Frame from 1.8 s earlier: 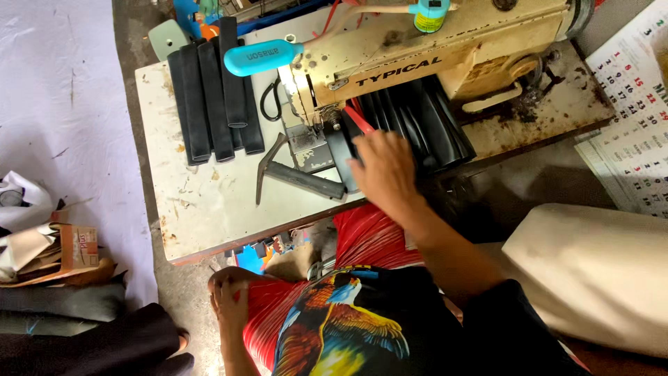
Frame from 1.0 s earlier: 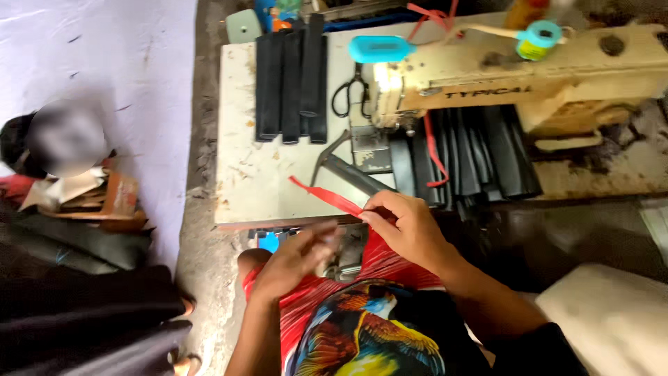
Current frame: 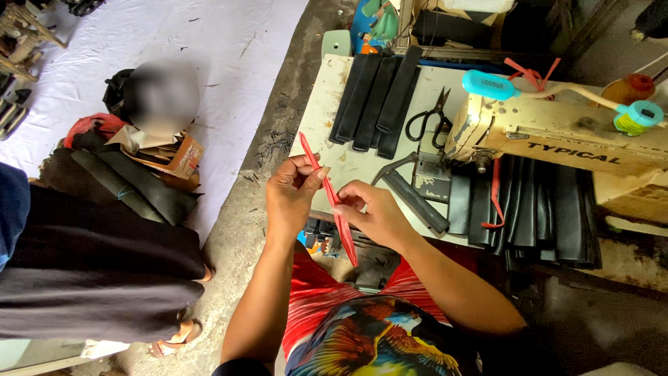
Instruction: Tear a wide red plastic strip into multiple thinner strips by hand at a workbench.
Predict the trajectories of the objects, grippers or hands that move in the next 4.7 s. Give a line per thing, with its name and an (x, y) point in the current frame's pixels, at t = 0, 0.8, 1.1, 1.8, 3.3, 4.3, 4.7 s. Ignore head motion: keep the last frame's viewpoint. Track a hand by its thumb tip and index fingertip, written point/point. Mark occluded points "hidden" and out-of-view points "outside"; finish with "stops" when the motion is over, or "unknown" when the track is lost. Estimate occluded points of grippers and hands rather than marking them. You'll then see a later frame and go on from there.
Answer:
wide red plastic strip: (330, 194) (339, 195) (328, 191) (336, 185) (310, 193) (351, 233) (411, 258)
left hand: (324, 170)/(316, 161) (335, 189)/(334, 174) (355, 204)/(342, 185) (337, 191)/(336, 193) (328, 199)/(325, 194) (389, 219)/(378, 211) (357, 223)/(338, 212)
right hand: (332, 212)/(337, 200) (348, 201)/(342, 200) (345, 203)/(343, 198) (342, 208)/(343, 213) (355, 218)/(356, 219) (412, 237)/(407, 230) (452, 252)/(450, 254)

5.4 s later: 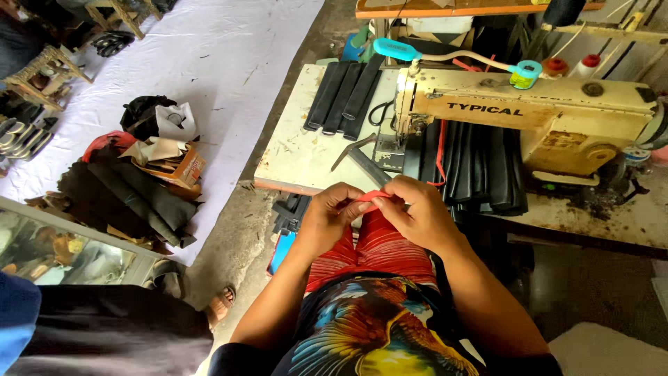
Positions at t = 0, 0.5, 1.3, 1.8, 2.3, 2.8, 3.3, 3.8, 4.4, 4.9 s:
wide red plastic strip: (374, 197) (325, 198) (319, 155) (319, 161) (320, 160) (321, 165) (322, 170) (323, 182) (330, 182) (319, 190)
left hand: (372, 206)/(370, 202) (324, 175)/(328, 180) (306, 141)/(306, 143) (305, 142)/(305, 144) (306, 139)/(306, 138) (308, 144)/(306, 142) (305, 142)/(305, 144) (313, 155)/(313, 157) (323, 163)/(323, 165) (320, 160)/(322, 158)
right hand: (377, 201)/(383, 202) (331, 178)/(337, 183) (313, 137)/(316, 137) (314, 143)/(316, 140) (314, 144)/(318, 143) (317, 146)/(320, 146) (317, 150)/(318, 151) (325, 159)/(325, 159) (335, 166)/(336, 166) (329, 163)/(328, 164)

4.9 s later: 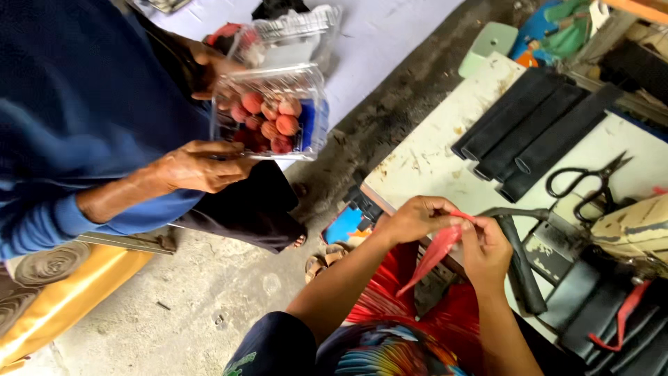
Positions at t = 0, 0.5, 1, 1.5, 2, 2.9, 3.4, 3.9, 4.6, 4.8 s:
wide red plastic strip: (436, 251) (442, 248) (450, 245) (452, 250) (451, 251) (449, 248) (447, 246) (440, 248) (439, 254) (443, 251)

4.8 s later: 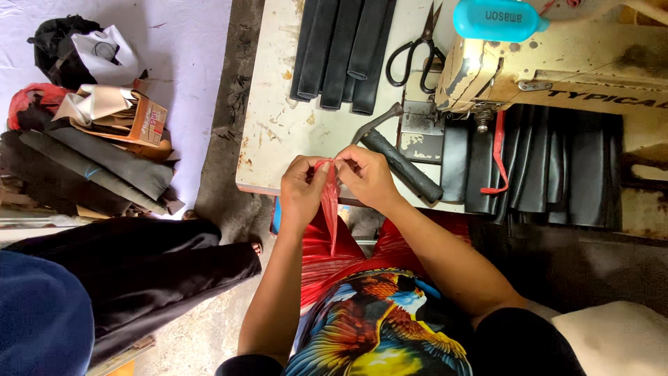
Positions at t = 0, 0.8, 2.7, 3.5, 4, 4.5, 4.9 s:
wide red plastic strip: (330, 203) (330, 203) hidden (306, 221) (311, 209) (308, 189) (311, 203)
thin red plastic strip: hidden hidden (363, 125) (372, 107) stops
left hand: (326, 166)/(328, 164) (329, 166)/(329, 164) (150, 365)/(149, 365) (302, 187)/(297, 180) (297, 183)/(289, 162) (320, 201)/(310, 192) (295, 193)/(297, 192)
right hand: (339, 167)/(335, 169) (337, 167)/(335, 169) (386, 75)/(381, 79) (312, 208)/(311, 194) (314, 188)/(314, 192) (312, 188)/(308, 193) (324, 182)/(323, 188)

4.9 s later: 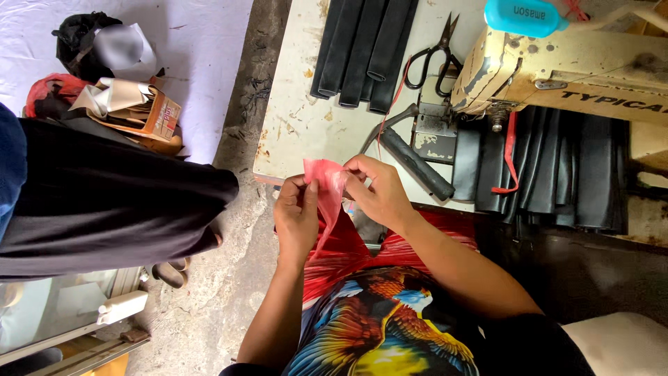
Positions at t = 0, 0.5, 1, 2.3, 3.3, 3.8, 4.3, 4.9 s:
wide red plastic strip: (328, 193) (327, 194) (334, 190) (291, 176) (338, 209) (337, 204) (331, 204) (333, 200)
left hand: (313, 183)/(315, 182) (314, 189)/(330, 179) (321, 190)/(338, 176) (302, 188)/(270, 137) (333, 215)/(334, 167) (341, 162)/(343, 167) (337, 166)/(335, 162) (336, 165)/(337, 164)
right hand: (343, 174)/(341, 179) (345, 166)/(343, 168) (336, 202)/(332, 190) (345, 246)/(342, 237) (340, 176)/(338, 174) (349, 171)/(347, 184) (350, 163)/(347, 162) (347, 162)/(344, 161)

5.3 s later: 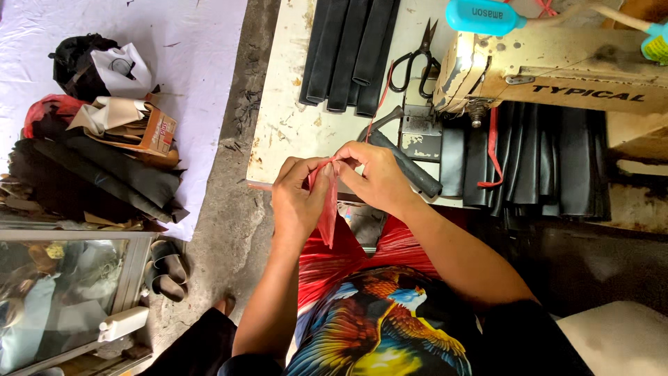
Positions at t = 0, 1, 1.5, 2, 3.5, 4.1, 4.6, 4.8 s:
wide red plastic strip: (327, 204) (281, 297) hidden hidden (319, 217) (320, 209) (317, 243) (297, 320)
thin red plastic strip: hidden (349, 147) (353, 126) (366, 124) stops
thin red plastic strip: hidden hidden hidden hidden hidden hidden (349, 173) (332, 233)
left hand: (327, 166)/(329, 161) (230, 363)/(250, 369) unknown
right hand: (338, 167)/(334, 167) (380, 94)/(373, 97) (396, 72)/(391, 74) (392, 98)/(394, 59) (330, 165)/(326, 164) (332, 164)/(331, 162) (365, 120)/(359, 123) (376, 95)/(366, 98)

